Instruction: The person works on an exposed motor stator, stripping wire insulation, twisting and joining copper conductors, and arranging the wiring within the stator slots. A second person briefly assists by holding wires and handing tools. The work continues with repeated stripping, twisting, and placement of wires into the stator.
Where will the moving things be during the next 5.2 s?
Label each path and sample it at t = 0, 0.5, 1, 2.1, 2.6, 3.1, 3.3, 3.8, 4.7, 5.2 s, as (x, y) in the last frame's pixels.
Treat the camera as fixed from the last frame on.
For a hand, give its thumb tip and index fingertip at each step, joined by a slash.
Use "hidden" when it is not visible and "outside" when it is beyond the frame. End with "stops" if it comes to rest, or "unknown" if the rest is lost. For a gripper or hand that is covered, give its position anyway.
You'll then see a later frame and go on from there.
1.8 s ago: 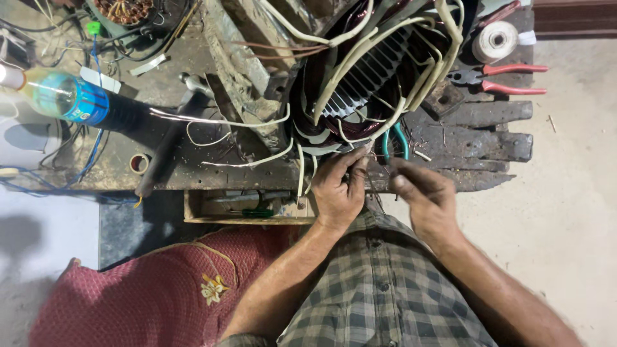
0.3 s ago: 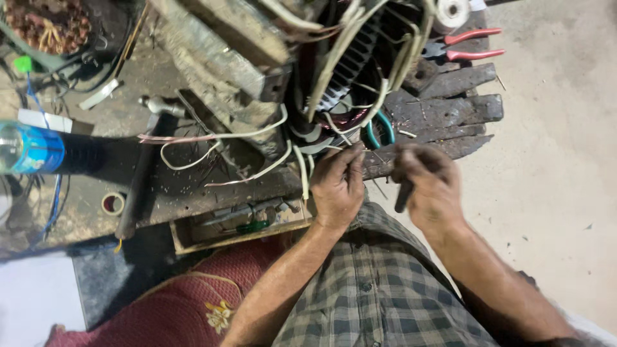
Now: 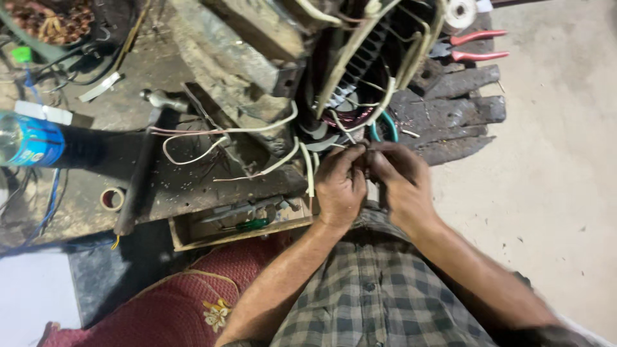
flat dark metal scraper blade: (382, 193) (445, 185) (386, 94) hidden hidden hidden (420, 148) (427, 100) (409, 115) (414, 118)
long white-sleeved copper lead wire: (349, 136) (346, 133) (335, 141) (302, 158) (317, 153) (346, 139) (364, 132) stops
short white-sleeved copper lead wire: (316, 160) hidden hidden hidden hidden hidden (311, 144) (310, 148) (310, 149) (320, 147)
left hand: (362, 156)/(363, 145) (363, 155)/(365, 144) (340, 167)/(350, 146) (331, 164)/(331, 156) (331, 164)/(339, 155) (350, 152)/(351, 144) (346, 159)/(346, 147) (342, 162)/(344, 153) (342, 163)/(349, 155) (340, 165)/(343, 159)
right hand: (387, 162)/(382, 152) (450, 152)/(445, 145) (387, 141)/(372, 125) (380, 167)/(401, 153) (385, 166)/(388, 169) (400, 169)/(406, 171) (413, 145)/(410, 147) (372, 169)/(358, 149) (348, 167)/(340, 150) (345, 163)/(341, 148)

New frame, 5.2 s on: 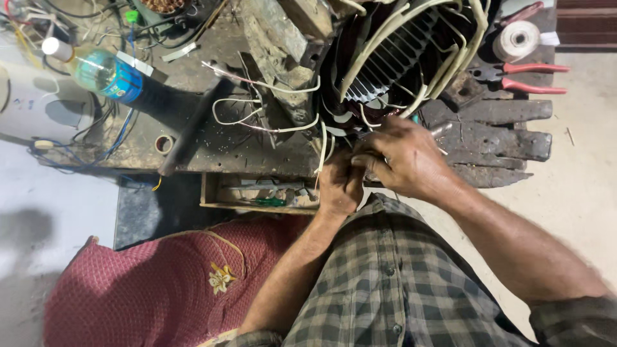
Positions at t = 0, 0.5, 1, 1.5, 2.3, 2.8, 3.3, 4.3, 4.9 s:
flat dark metal scraper blade: (439, 130) (444, 135) (442, 148) (426, 154) (387, 167) (399, 177) (463, 177) (466, 182) (442, 161)
long white-sleeved copper lead wire: (367, 122) (367, 122) (367, 122) (367, 122) (367, 122) (367, 122) (367, 122) (367, 122) (386, 137)
short white-sleeved copper lead wire: (347, 143) (349, 143) (344, 141) (351, 149) (357, 143) (352, 146) (361, 148) (346, 141) (338, 133)
left hand: (361, 160)/(365, 156) (361, 160)/(362, 155) (359, 161)/(359, 149) (351, 179)/(362, 167) (367, 151)/(378, 149) (364, 150)/(376, 150) (370, 163)/(370, 152) (352, 146)/(356, 137) (379, 165)/(395, 156)
right hand: (365, 159)/(366, 146) (371, 158)/(372, 149) (433, 148)/(429, 141) (424, 156)/(418, 152) (378, 168)/(397, 159) (384, 195)/(407, 181) (445, 169)/(451, 175) (446, 176)/(460, 179) (443, 165)/(442, 165)

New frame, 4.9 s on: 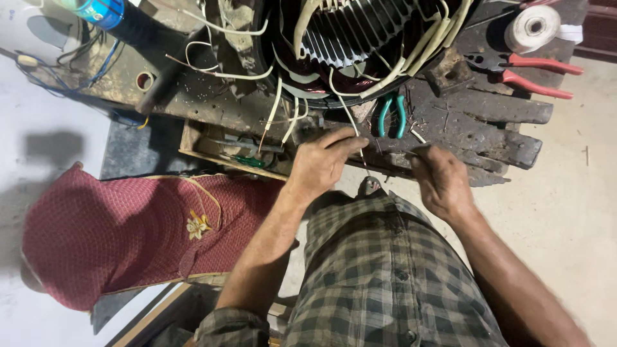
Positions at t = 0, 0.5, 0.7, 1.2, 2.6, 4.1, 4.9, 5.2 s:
flat dark metal scraper blade: (416, 156) (372, 151) (370, 147) (355, 146) (413, 171) (358, 154) (374, 135) (395, 160)
long white-sleeved copper lead wire: (350, 118) (342, 112) (336, 110) (338, 108) (330, 101) (335, 107) (342, 102) (343, 104)
left hand: (345, 148)/(363, 141) (348, 142)/(359, 134) (342, 144)/(353, 132) (338, 141)/(352, 130) (346, 140)/(351, 134) (344, 145)/(351, 142) (352, 140)/(358, 132) (347, 145)/(360, 131)
right hand: (417, 160)/(417, 160) (368, 153)/(381, 148) (362, 153)/(377, 144) (355, 153)/(369, 148) (389, 164)/(398, 166) (344, 151)/(352, 132) (367, 140)/(371, 134) (379, 149)/(386, 133)

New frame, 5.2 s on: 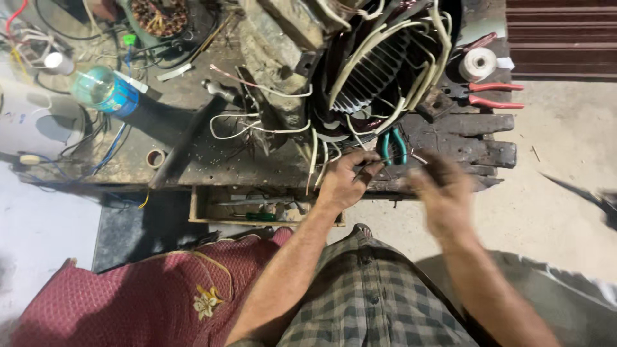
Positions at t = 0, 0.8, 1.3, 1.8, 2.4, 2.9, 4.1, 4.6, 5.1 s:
flat dark metal scraper blade: (429, 173) (433, 200) (451, 182) (430, 149) (451, 110) (432, 121) (398, 166) (394, 176) (399, 189)
left hand: (370, 174)/(379, 159) (376, 168)/(380, 161) (376, 165)/(379, 158) (369, 167)/(373, 160) (362, 158)/(365, 152) (365, 159)/(368, 153) (365, 167)/(377, 155) (366, 166)/(374, 153) (370, 165)/(379, 156)
right hand: (413, 167)/(414, 153) (435, 163)/(433, 164) (440, 150)/(440, 147) (413, 147)/(412, 139) (427, 121)/(425, 105) (415, 135)/(409, 125) (387, 171)/(385, 153) (382, 176)/(381, 159) (388, 179)/(377, 172)

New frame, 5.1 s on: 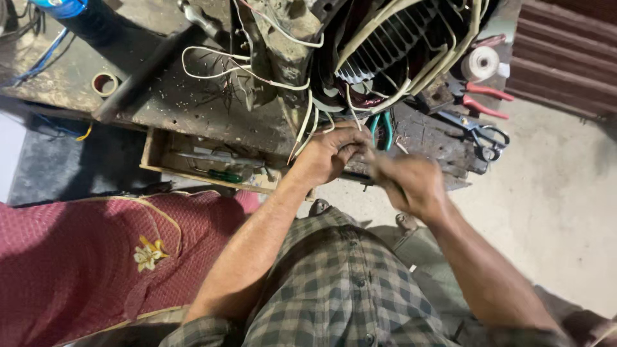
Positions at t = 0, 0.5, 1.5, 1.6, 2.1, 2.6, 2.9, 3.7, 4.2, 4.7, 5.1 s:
flat dark metal scraper blade: (388, 180) (466, 131) (464, 114) (473, 115) (464, 146) (398, 177) (400, 199) (389, 143) (386, 157) (394, 168) (400, 179)
long white-sleeved copper lead wire: (355, 118) (359, 119) (363, 118) (359, 116) (364, 120) (367, 123) (361, 119) (355, 116) (357, 121) (363, 126) (362, 130)
left hand: (361, 151)/(373, 144) (365, 154)/(369, 143) (376, 157)/(376, 150) (374, 156)/(376, 149) (357, 153)/(375, 145) (374, 154)/(383, 147) (372, 147)/(379, 141) (352, 148)/(359, 145) (362, 156)/(364, 151) (365, 159)/(372, 149) (367, 164)/(374, 156)
right hand: (379, 168)/(370, 159) (392, 161)/(402, 157) (397, 168)/(410, 160) (405, 175)/(419, 161) (384, 164)/(399, 153) (383, 170)/(384, 171) (408, 174)/(398, 190) (374, 144)/(377, 142) (375, 156)/(375, 154) (386, 166)/(387, 159) (396, 171)/(396, 161)

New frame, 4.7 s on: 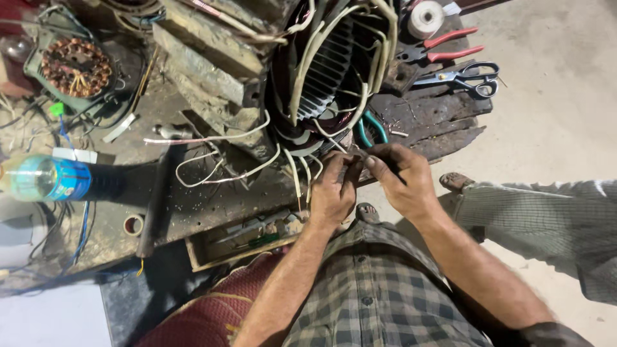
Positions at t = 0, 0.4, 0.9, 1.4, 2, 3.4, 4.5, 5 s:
flat dark metal scraper blade: (384, 163) (392, 174) (417, 202) (371, 161) (396, 165) (384, 162) (410, 157) (412, 165)
left hand: (352, 170)/(353, 159) (358, 172)/(360, 162) (364, 171)/(366, 158) (352, 176)/(361, 159) (358, 167)/(367, 153) (357, 166)/(368, 150) (362, 165)/(361, 159) (360, 165)/(360, 155)
right hand: (375, 165)/(373, 157) (385, 170)/(381, 159) (421, 169)/(417, 156) (377, 169)/(371, 149) (395, 171)/(388, 158) (378, 161)/(382, 169) (400, 165)/(418, 153) (407, 170)/(418, 159)

